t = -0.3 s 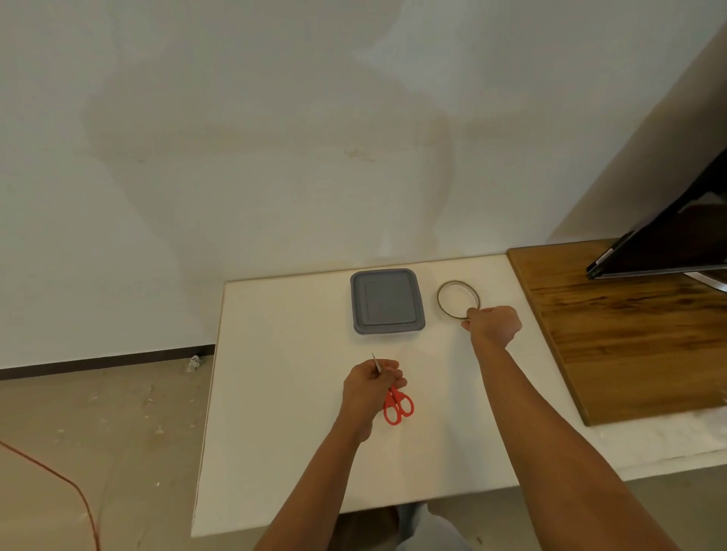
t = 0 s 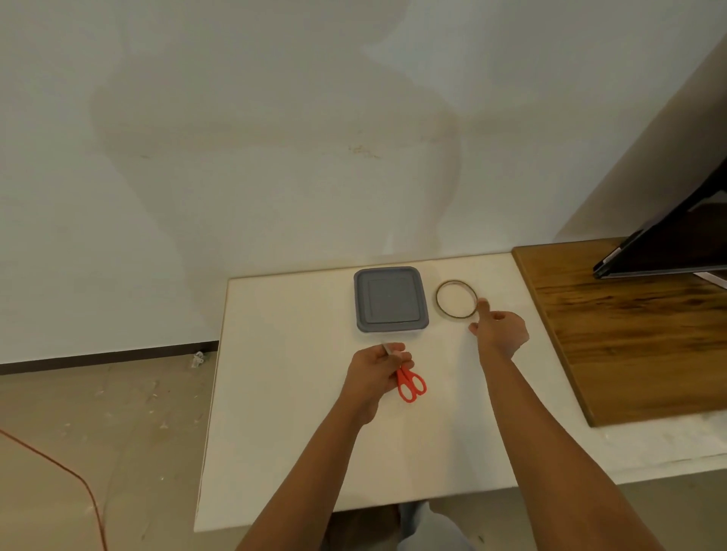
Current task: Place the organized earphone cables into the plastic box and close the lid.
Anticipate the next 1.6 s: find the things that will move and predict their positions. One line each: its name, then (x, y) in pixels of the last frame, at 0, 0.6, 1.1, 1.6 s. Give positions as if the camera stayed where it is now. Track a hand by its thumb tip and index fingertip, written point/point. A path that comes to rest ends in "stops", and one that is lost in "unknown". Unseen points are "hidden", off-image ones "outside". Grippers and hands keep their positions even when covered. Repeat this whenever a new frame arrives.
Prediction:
red-handled scissors: (404, 376) (489, 315) (499, 304) (500, 303)
left hand: (402, 351)/(406, 348) (434, 310)/(430, 305) (372, 323)/(354, 301) (371, 324)/(352, 306)
right hand: (482, 299)/(482, 315) (475, 321)/(499, 313) (488, 311)/(508, 311) (486, 312)/(511, 309)

